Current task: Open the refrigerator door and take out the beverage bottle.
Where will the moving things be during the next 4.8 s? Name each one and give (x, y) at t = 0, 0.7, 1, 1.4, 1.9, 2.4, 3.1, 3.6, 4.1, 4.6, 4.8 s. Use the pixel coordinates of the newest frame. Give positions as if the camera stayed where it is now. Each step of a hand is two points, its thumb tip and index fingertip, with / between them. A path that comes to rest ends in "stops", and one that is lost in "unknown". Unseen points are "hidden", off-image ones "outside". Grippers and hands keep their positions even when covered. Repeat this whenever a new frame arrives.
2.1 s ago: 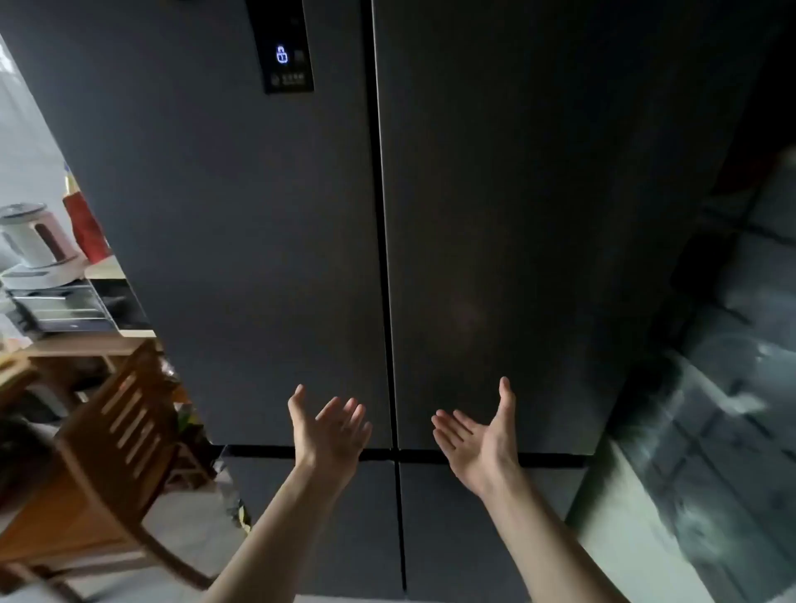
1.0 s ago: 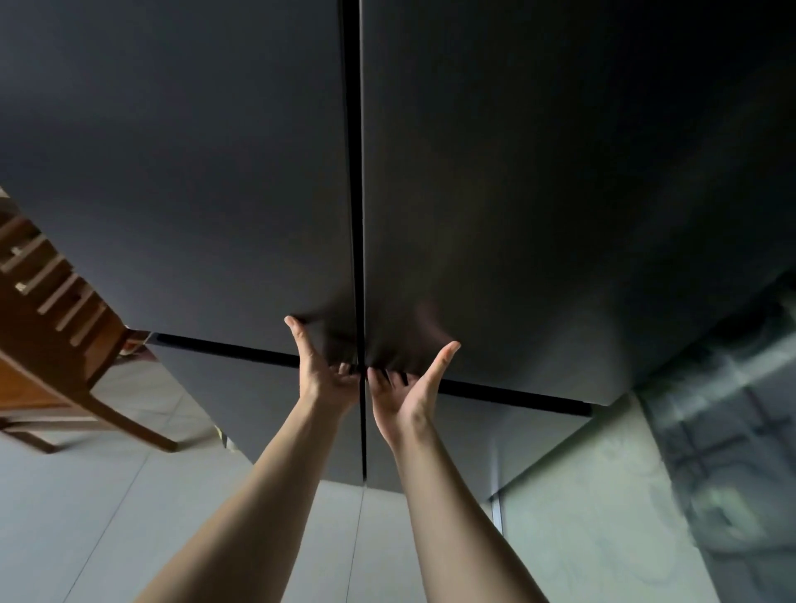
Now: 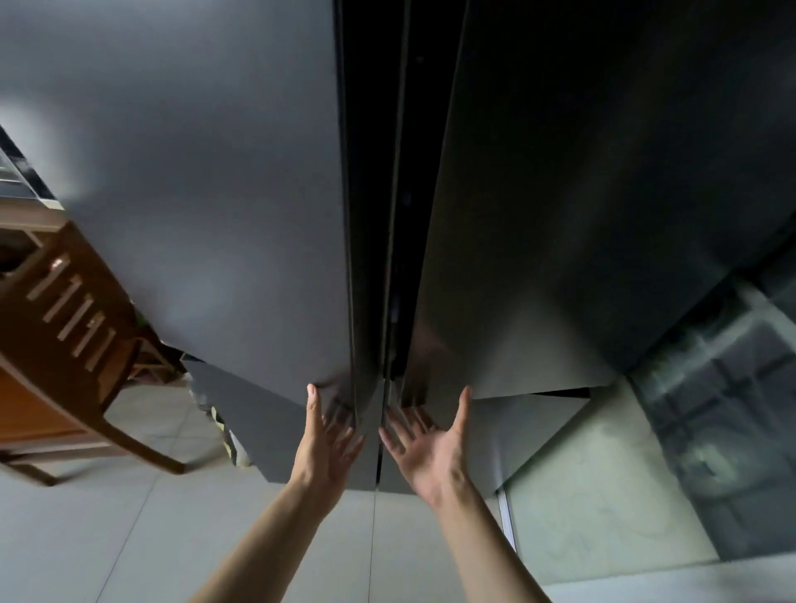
dark gray refrigerator door with display panel: (205, 149) hidden hidden hidden hidden hidden hidden hidden outside outside outside
left hand: (314, 387)/(344, 398) (100, 194)/(205, 48) unknown
right hand: (456, 386)/(411, 398) (104, 325)/(188, 228) outside/(1, 288) outside outside outside unknown

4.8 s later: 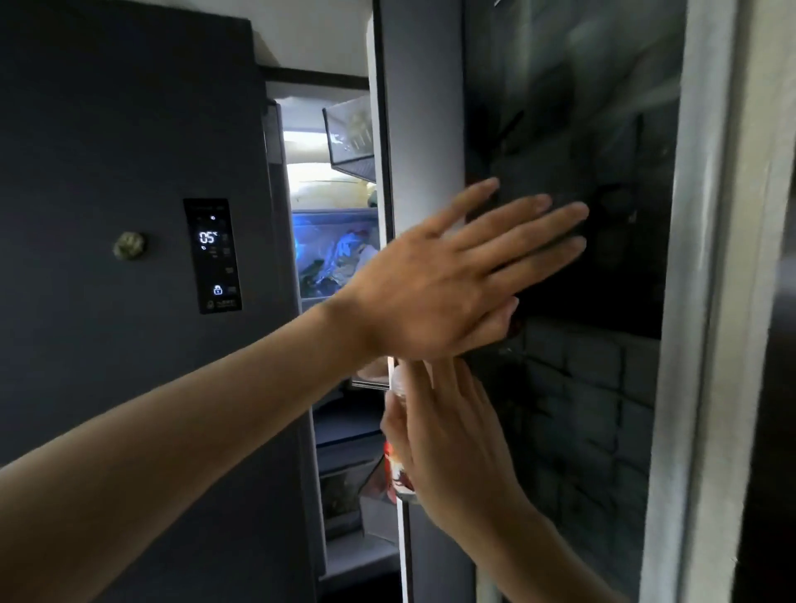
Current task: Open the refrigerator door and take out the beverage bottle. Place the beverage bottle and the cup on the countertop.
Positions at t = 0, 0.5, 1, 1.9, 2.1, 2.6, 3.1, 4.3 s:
dark refrigerator door with butterfly magnets: (435, 298) (414, 306) (391, 315) (297, 506) hidden hidden hidden hidden
small clear beverage bottle: (400, 441) (401, 465) (377, 461) outside outside hidden hidden hidden
white bottle cap: (426, 381) (398, 398) (376, 408) outside outside hidden hidden hidden
left hand: (515, 297)/(573, 233) (414, 322)/(421, 296) (333, 344)/(349, 302) outside outside unknown
right hand: (393, 394)/(395, 348) (385, 417)/(385, 388) (362, 415)/(360, 395) outside outside unknown

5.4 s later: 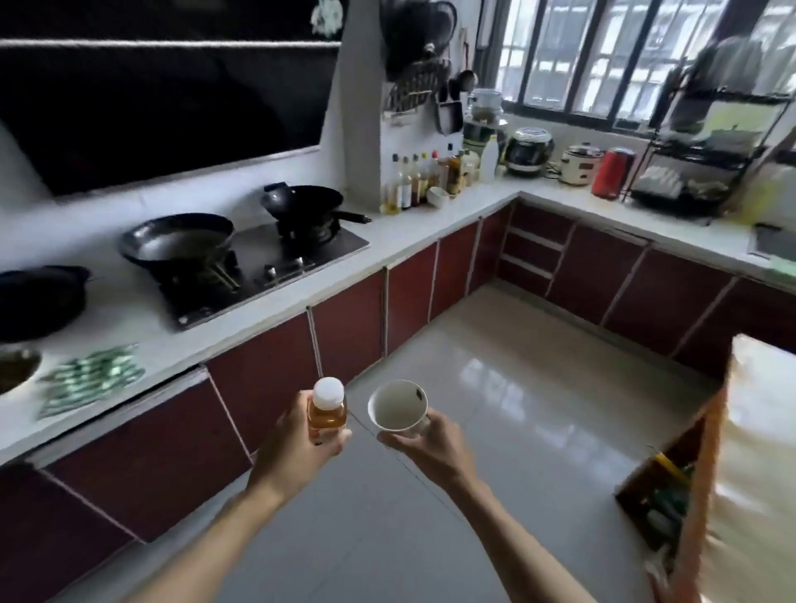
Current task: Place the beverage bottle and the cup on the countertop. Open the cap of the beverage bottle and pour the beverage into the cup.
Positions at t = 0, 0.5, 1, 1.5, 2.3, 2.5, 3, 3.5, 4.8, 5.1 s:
small clear beverage bottle: (327, 416) outside outside outside outside outside outside hidden outside outside
white bottle cap: (328, 392) outside outside outside outside outside hidden hidden hidden (17, 379)
white mug: (398, 410) (63, 415) outside outside outside outside stops
left hand: (351, 435)/(325, 408) outside outside outside outside outside outside outside outside outside
right hand: (381, 437)/(401, 423) (37, 451)/(89, 433) outside outside outside outside outside outside outside outside/(23, 378)

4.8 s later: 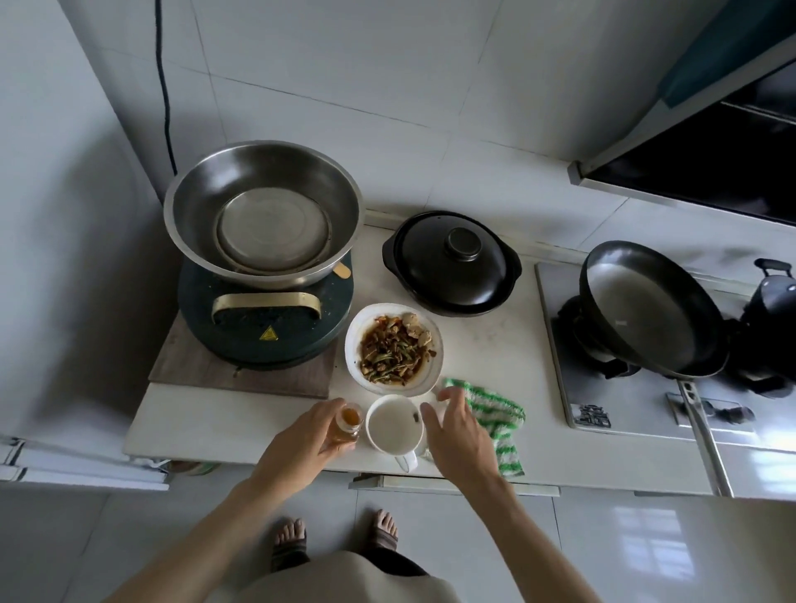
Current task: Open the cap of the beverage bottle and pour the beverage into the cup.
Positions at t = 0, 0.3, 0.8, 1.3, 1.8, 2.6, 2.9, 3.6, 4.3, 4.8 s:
small clear beverage bottle: (345, 425) (348, 425) (345, 424) (344, 424) (347, 424) (347, 424) (350, 422) (351, 422) (355, 419) (367, 418)
white bottle cap: hidden (463, 445) (452, 445) (442, 447) (436, 446) (434, 447) (434, 447) (435, 451) stops
left hand: (353, 452)/(348, 409) (358, 450)/(366, 404) (339, 453)/(366, 407) (333, 459)/(365, 413) (336, 448)/(372, 402) (321, 456)/(361, 414) (320, 454)/(361, 416) (344, 426)/(383, 396) (342, 423)/(383, 401) (351, 413)/(384, 403)
right hand: (424, 401)/(437, 399) (452, 435)/(463, 438) (441, 435)/(452, 436) (434, 441)/(445, 433) (427, 443)/(438, 434) (428, 447)/(439, 434) (428, 447)/(438, 435) (429, 449)/(438, 438) (431, 451)/(442, 440) (431, 456)/(442, 442)

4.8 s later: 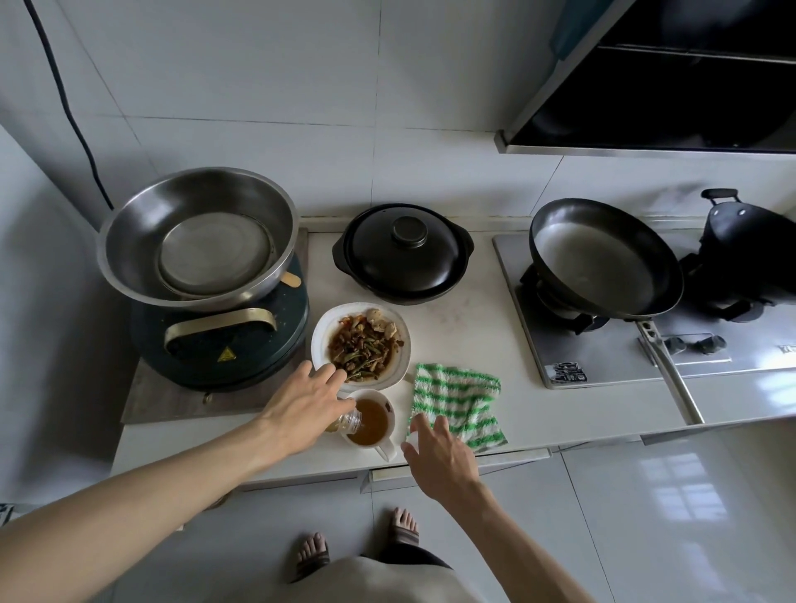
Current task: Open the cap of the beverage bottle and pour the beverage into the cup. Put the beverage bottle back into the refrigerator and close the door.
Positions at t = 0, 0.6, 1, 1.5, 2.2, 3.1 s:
small clear beverage bottle: (333, 416) (324, 419) (329, 394) (316, 390) (297, 427) outside
white bottle cap: (412, 440) (418, 446) (367, 373) (341, 367) hidden outside
left hand: (315, 414)/(348, 398) (323, 449)/(342, 394) (339, 425)/(341, 366) (328, 421)/(330, 362) (328, 431)/(329, 379) outside
right hand: (405, 440)/(415, 426) (410, 445)/(418, 427) (363, 395)/(361, 355) (324, 356)/(359, 374) (316, 362)/(326, 361) outside

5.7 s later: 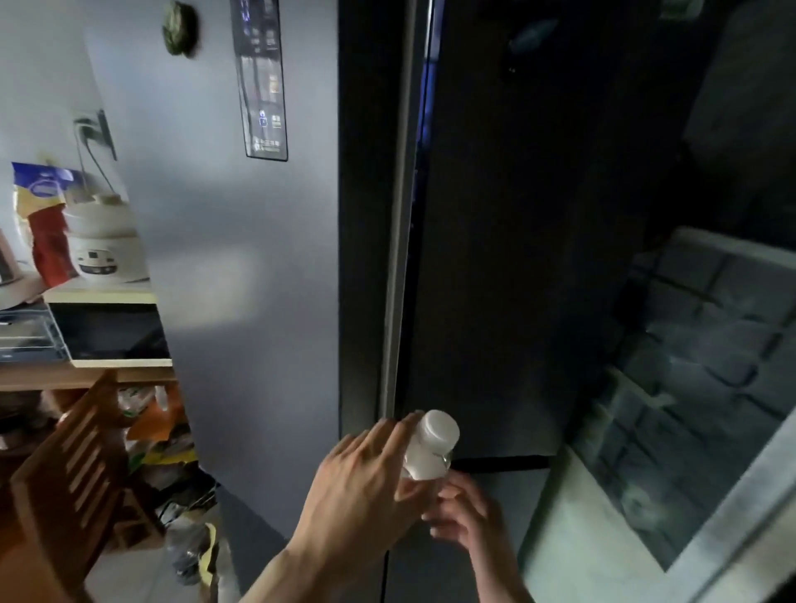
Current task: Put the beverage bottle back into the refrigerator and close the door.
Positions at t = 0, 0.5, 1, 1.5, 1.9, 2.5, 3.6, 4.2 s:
dark gray refrigerator door with display panel: (255, 211) (259, 202) (116, 188) outside outside outside (300, 139) (300, 156)
small clear beverage bottle: (423, 458) (445, 374) (380, 336) (233, 362) (217, 414) (223, 418) hidden hidden
white bottle cap: (438, 429) (469, 329) (395, 292) (229, 311) (208, 380) (213, 380) hidden hidden
left hand: (447, 491)/(423, 419) (449, 336)/(447, 277) (313, 332)/(285, 304) (173, 364)/(146, 342) (177, 361)/(147, 340) (84, 165)/(65, 50) (355, 165)/(403, 76) (425, 173)/(427, 114)
right hand: (431, 506)/(425, 486) (427, 397)/(447, 361) (364, 364)/(380, 323) (210, 394)/(239, 293) (195, 445)/(198, 354) (208, 437)/(210, 342) (471, 256)/(502, 203) (475, 228)/(512, 179)

